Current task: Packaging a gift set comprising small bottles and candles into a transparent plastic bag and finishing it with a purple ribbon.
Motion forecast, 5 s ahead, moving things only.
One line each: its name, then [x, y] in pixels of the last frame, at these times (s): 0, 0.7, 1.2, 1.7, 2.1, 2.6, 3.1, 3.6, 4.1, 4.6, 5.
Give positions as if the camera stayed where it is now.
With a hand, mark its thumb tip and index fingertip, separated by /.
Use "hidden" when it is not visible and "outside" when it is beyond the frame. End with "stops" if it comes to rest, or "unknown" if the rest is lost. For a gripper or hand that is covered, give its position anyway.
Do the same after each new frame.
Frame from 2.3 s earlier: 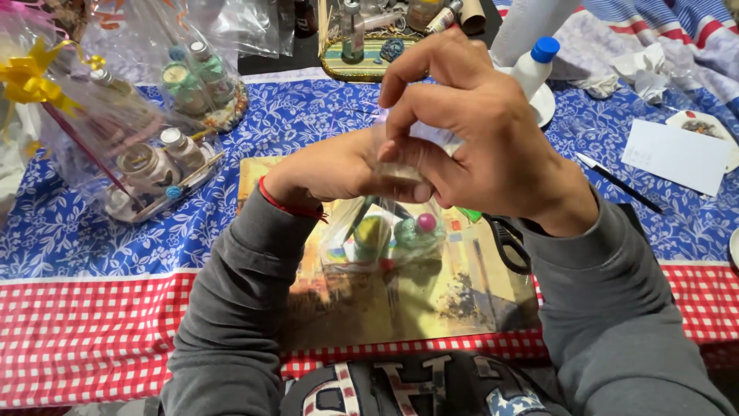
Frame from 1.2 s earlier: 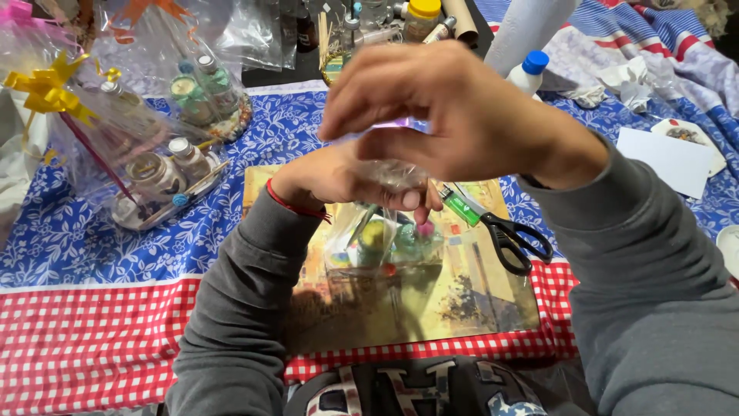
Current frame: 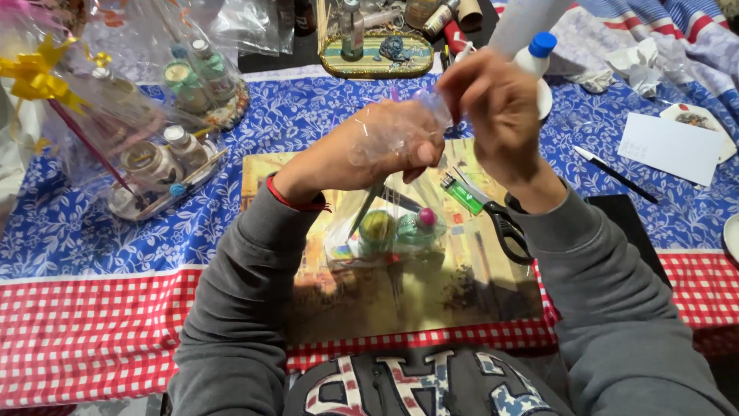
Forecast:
clear plastic gift bag with candle and small bottle: [387, 208] [368, 201] [352, 221] [356, 223] [362, 220] [360, 216] [367, 216] stops
purple ribbon bow: [391, 108] [391, 108] [383, 105] [404, 59] [499, 173] [408, 207] [402, 181] [415, 174] [417, 169] [408, 181] [401, 159]
left hand: [434, 154]/[426, 167] [409, 144]/[361, 165] [398, 149]/[364, 171] [399, 122]/[383, 168] [401, 125]/[377, 176] [397, 120]/[386, 161] [392, 119]/[388, 161] [408, 146]/[390, 167] [412, 149]/[397, 162] [401, 163]/[416, 166] [395, 143]/[418, 149]
right hand: [474, 88]/[454, 71] [442, 125]/[447, 123] [391, 115]/[390, 98] [415, 78]/[412, 65] [522, 141]/[528, 135] [406, 171]/[413, 164] [426, 145]/[407, 143] [410, 142]/[413, 127] [416, 125]/[419, 122] [422, 133]/[426, 120] [410, 153]/[411, 129]

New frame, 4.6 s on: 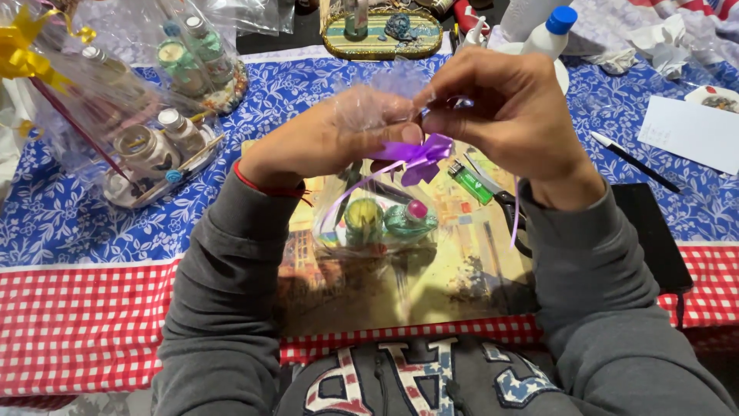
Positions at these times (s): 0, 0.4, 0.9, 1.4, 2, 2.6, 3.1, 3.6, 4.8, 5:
purple ribbon bow: [420, 156] [413, 133] [430, 132] [387, 145] [378, 169] [378, 161] [368, 161] [366, 161] [377, 176] [379, 174]
left hand: [411, 143]/[426, 148] [405, 122]/[428, 130] [409, 114]/[407, 133] [404, 122]/[385, 113] [361, 153]/[371, 129] [369, 141]/[377, 102] [354, 130]/[320, 76] [375, 223]/[337, 217] [297, 113]/[297, 129] [266, 113]/[264, 126]
right hand: [433, 112]/[438, 99] [420, 134]/[421, 108] [443, 124]/[438, 109] [392, 128]/[393, 116] [387, 156]/[390, 151] [380, 152]/[377, 139] [376, 148]/[384, 143] [375, 156]/[378, 146] [384, 169]/[380, 157] [383, 168]/[381, 156]

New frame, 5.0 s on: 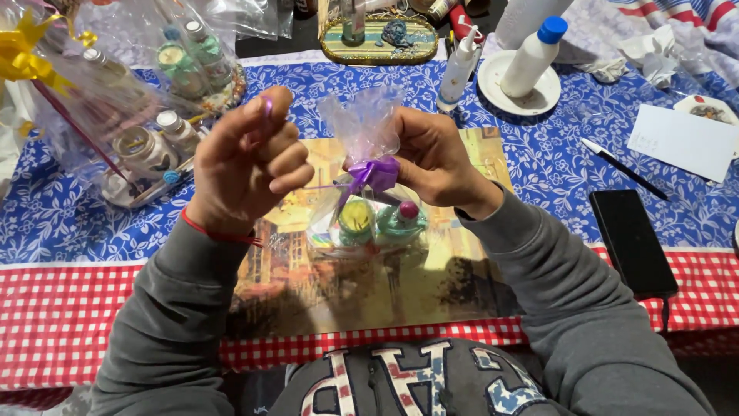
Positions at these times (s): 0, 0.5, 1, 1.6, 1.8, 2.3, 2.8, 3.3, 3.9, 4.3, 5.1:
purple ribbon bow: [374, 173] [375, 171] [378, 182] [391, 188] [388, 180] [384, 182] [390, 176] [393, 178] [393, 175] [392, 175] [385, 171]
left hand: [262, 111]/[260, 124] [341, 177]/[332, 164] [356, 168]/[367, 159] [357, 179]/[369, 164] [359, 172]/[368, 157] [346, 163]/[363, 148] [349, 164]/[369, 152] [370, 171]/[384, 157] [364, 160]/[383, 147] [364, 162]/[378, 148] [351, 146]/[355, 127]
right hand: [379, 168]/[377, 156] [382, 168]/[383, 155] [386, 174]/[394, 163] [396, 172]/[399, 163] [391, 160]/[385, 151] [387, 160]/[382, 151] [383, 161]/[381, 145] [376, 160]/[381, 138] [372, 154]/[363, 98] [381, 158]/[376, 141] [403, 141]/[403, 142]

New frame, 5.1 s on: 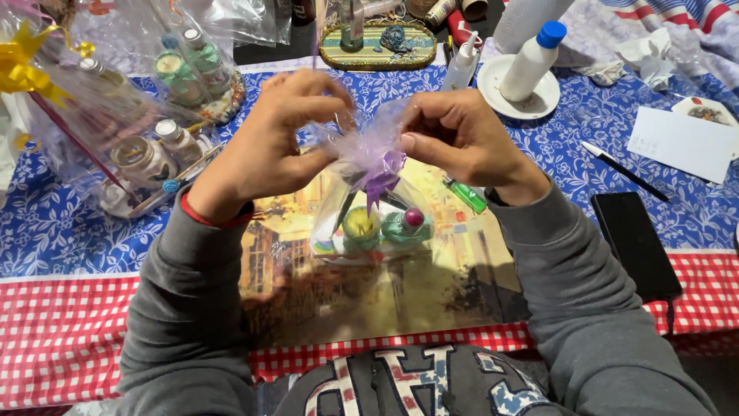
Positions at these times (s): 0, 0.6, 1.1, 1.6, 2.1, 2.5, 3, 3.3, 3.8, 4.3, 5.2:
left hand: [348, 150]/[351, 132] [365, 148]/[374, 144] [364, 137]/[379, 147] [349, 144]/[361, 148] [353, 151]/[364, 147] [364, 156]/[365, 147] [359, 162]/[355, 136] [356, 160]/[355, 139] [356, 158]/[351, 137] [351, 156]/[352, 132] [347, 160]/[354, 130]
right hand: [400, 145]/[399, 145] [395, 128]/[400, 116] [388, 137]/[388, 129] [384, 159]/[383, 147] [392, 165]/[384, 154] [379, 158]/[367, 154] [383, 153]/[370, 142] [380, 141]/[377, 127] [383, 156]/[368, 151] [391, 134]/[387, 136] [452, 131]/[449, 150]

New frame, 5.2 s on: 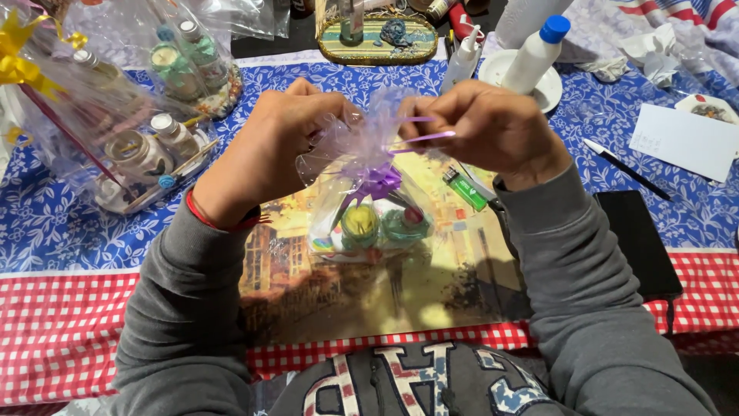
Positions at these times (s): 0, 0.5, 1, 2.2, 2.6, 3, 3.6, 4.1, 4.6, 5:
purple ribbon bow: [380, 180] [373, 167] [374, 166] [379, 190] [376, 186] [373, 180] [378, 190] [378, 191] [367, 198] [373, 201]
left hand: [347, 157]/[354, 127] [315, 146]/[334, 134] [315, 151]/[321, 147] [314, 174]/[340, 159] [329, 158]/[329, 148] [364, 155]/[371, 137] [353, 154]/[359, 171] [342, 163]/[351, 173] [354, 148]/[370, 156] [364, 167]/[385, 162]
right hand: [453, 129]/[450, 147] [478, 68]/[482, 110] [468, 79]/[491, 111] [409, 169]/[401, 156] [422, 167]/[422, 157] [414, 170]/[410, 166] [413, 167]/[412, 160] [418, 170]/[410, 160] [392, 188]/[387, 178] [393, 155]/[393, 145]

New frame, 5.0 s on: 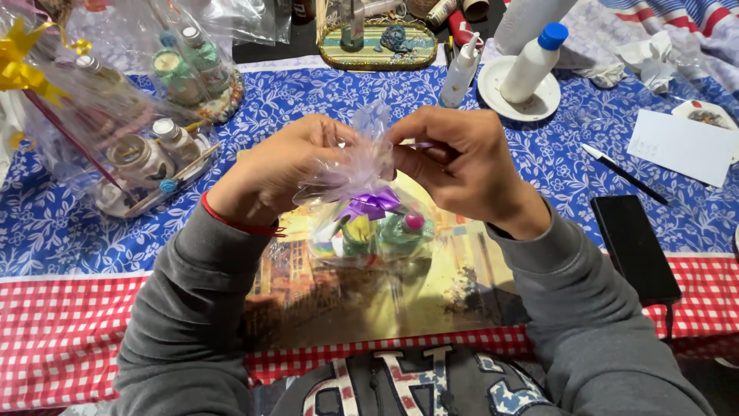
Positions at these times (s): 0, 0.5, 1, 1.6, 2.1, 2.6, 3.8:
left hand: [362, 170]/[383, 165] [371, 176]/[387, 168] [366, 180]/[380, 171] [368, 182]/[383, 173] [367, 173]/[377, 172] [360, 160]/[369, 158] [370, 125]/[370, 119]
right hand: [391, 158]/[391, 148] [379, 171]/[370, 154] [378, 157]/[375, 160] [371, 162]/[368, 141] [384, 138]/[381, 135] [386, 165]/[390, 153] [383, 147]/[388, 138]

